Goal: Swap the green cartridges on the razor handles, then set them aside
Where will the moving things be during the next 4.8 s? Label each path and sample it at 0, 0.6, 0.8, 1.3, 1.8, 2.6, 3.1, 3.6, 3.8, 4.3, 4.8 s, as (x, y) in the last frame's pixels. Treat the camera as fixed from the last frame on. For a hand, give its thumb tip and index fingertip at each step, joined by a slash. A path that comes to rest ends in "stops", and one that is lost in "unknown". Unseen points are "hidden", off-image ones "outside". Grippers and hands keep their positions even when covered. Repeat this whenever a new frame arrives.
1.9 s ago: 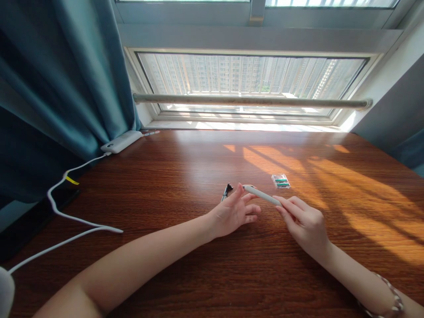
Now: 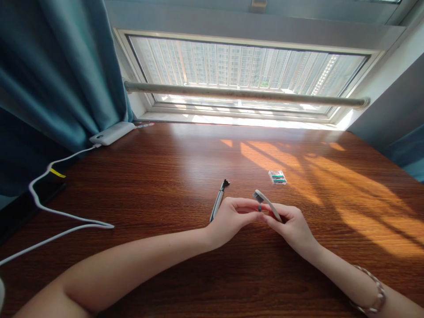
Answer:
white toothbrush: (272, 207) (275, 196) (276, 195) (275, 196) (282, 199) (283, 200) (281, 198) (278, 187) stops
green and black razor cartridge: (260, 208) (250, 194) (251, 194) (255, 200) (259, 205) (255, 202) (253, 199) (258, 203) (260, 207) (261, 208) (259, 202)
left hand: (264, 215)/(270, 208) (256, 199)/(257, 193) (256, 200)/(256, 193) (257, 202)/(259, 196) (263, 210)/(265, 204) (258, 208)/(259, 205) (257, 206)/(258, 201) (259, 210)/(260, 206) (261, 213)/(262, 209) (262, 215)/(263, 212) (262, 206)/(264, 206)
right hand: (262, 217)/(257, 212) (281, 202)/(275, 190) (281, 203)/(275, 192) (263, 215)/(261, 208) (269, 211)/(265, 209) (288, 203)/(283, 191) (283, 203)/(279, 193) (279, 194)/(278, 196) (280, 195)/(278, 197) (281, 195)/(277, 191) (278, 195)/(277, 188)

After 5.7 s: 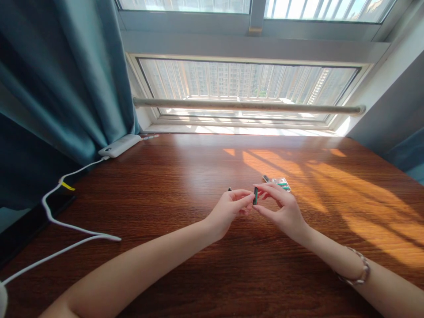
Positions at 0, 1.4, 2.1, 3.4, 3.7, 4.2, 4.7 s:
gray and black razor handle: (229, 190) (241, 206) (242, 211) (254, 220) (254, 220) (253, 221) (252, 223)
green and black razor cartridge: (256, 196) (263, 187) (256, 202) (265, 194) stops
left hand: (255, 194)/(260, 199) (256, 197)/(255, 200) (258, 199)/(260, 206) (263, 204)/(261, 226) stops
right hand: (257, 205)/(255, 187) (269, 194)/(258, 181) (257, 214)/(256, 192) (273, 202)/(255, 187) (274, 201)/(255, 188) (273, 205)/(255, 190) (273, 205)/(256, 190)

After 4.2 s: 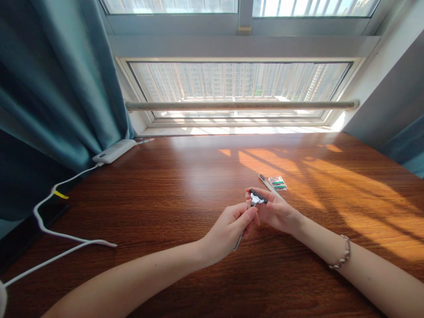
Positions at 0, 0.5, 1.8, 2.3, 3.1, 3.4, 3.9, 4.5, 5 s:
left hand: (256, 208)/(257, 227) (256, 208)/(258, 228) (258, 205)/(255, 225) (255, 206)/(257, 224) (258, 211)/(260, 220) (259, 213)/(261, 217) (257, 212)/(253, 215) (257, 211)/(252, 215) (256, 211)/(255, 219)

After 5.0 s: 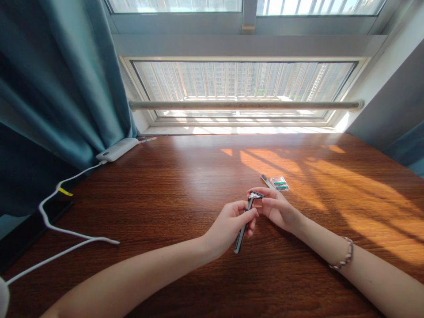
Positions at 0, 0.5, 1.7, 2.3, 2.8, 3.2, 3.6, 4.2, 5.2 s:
white toothbrush: (271, 186) (271, 186) (280, 198) stops
gray and black razor handle: (245, 223) (235, 209) (230, 202) (231, 203) (231, 204) (232, 204) (232, 203) (232, 203) (261, 189)
green and black razor cartridge: (257, 194) (245, 182) (241, 180) (243, 181) (243, 181) (244, 181) (244, 181) (244, 181) (266, 167)
clear pack of green cartridges: (280, 184) (280, 184) (280, 184) (280, 184) (280, 184) (281, 185) (281, 183) (285, 181) (359, 179)
left hand: (258, 211)/(256, 219) (243, 192)/(250, 196) (238, 188)/(241, 193) (240, 189)/(241, 193) (240, 189)/(241, 194) (240, 189)/(242, 194) (240, 189)/(242, 194) (240, 189)/(241, 194) (268, 174)/(266, 180)
right hand: (262, 202)/(253, 191) (254, 198)/(251, 195) (285, 205)/(288, 205) (278, 205)/(282, 206) (278, 197)/(284, 195) (276, 189)/(291, 172) (277, 187)/(294, 170) (283, 185)/(301, 168) (352, 182)/(388, 172)

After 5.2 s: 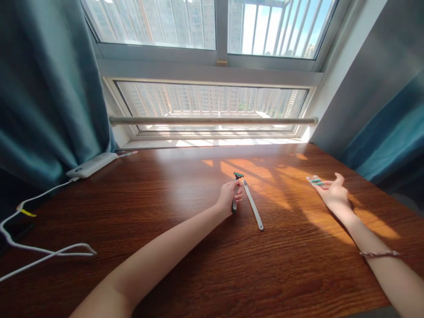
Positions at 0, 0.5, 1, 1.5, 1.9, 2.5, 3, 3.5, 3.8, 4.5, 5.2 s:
white toothbrush: (252, 203) (252, 203) (252, 203) (254, 199) (309, 191) (317, 193) (316, 192) stops
gray and black razor handle: (235, 195) (237, 195) (238, 197) (237, 199) (238, 199) (240, 198) (240, 199) (244, 198) (257, 193) (308, 192) (308, 193)
green and black razor cartridge: (238, 175) (235, 176) (237, 177) (234, 178) (235, 178) (236, 178) (236, 177) (238, 179) (248, 174) (297, 175) (296, 176)
left hand: (240, 181)/(240, 186) (240, 183)/(242, 188) (241, 183)/(243, 186) (241, 184)/(241, 188) (241, 185)/(240, 188) (241, 185)/(241, 187) (242, 185)/(241, 188) (247, 185)/(243, 188) (251, 187)/(249, 190) (252, 187)/(253, 193) (253, 188)/(253, 194)

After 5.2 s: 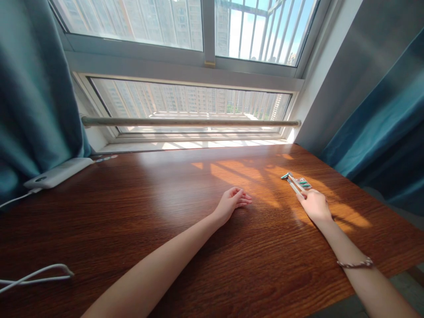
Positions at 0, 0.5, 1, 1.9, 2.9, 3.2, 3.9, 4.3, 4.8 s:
left hand: (245, 189)/(245, 195) (245, 190)/(245, 195) (251, 198)/(247, 201) (211, 215)/(205, 231) (217, 217)/(221, 217) (216, 217)/(219, 219) (216, 217)/(217, 222) stops
right hand: (298, 194)/(300, 196) (299, 193)/(300, 194) (295, 192)/(296, 190) (210, 224)/(212, 240) (210, 216)/(212, 232) (210, 216)/(210, 231) stops

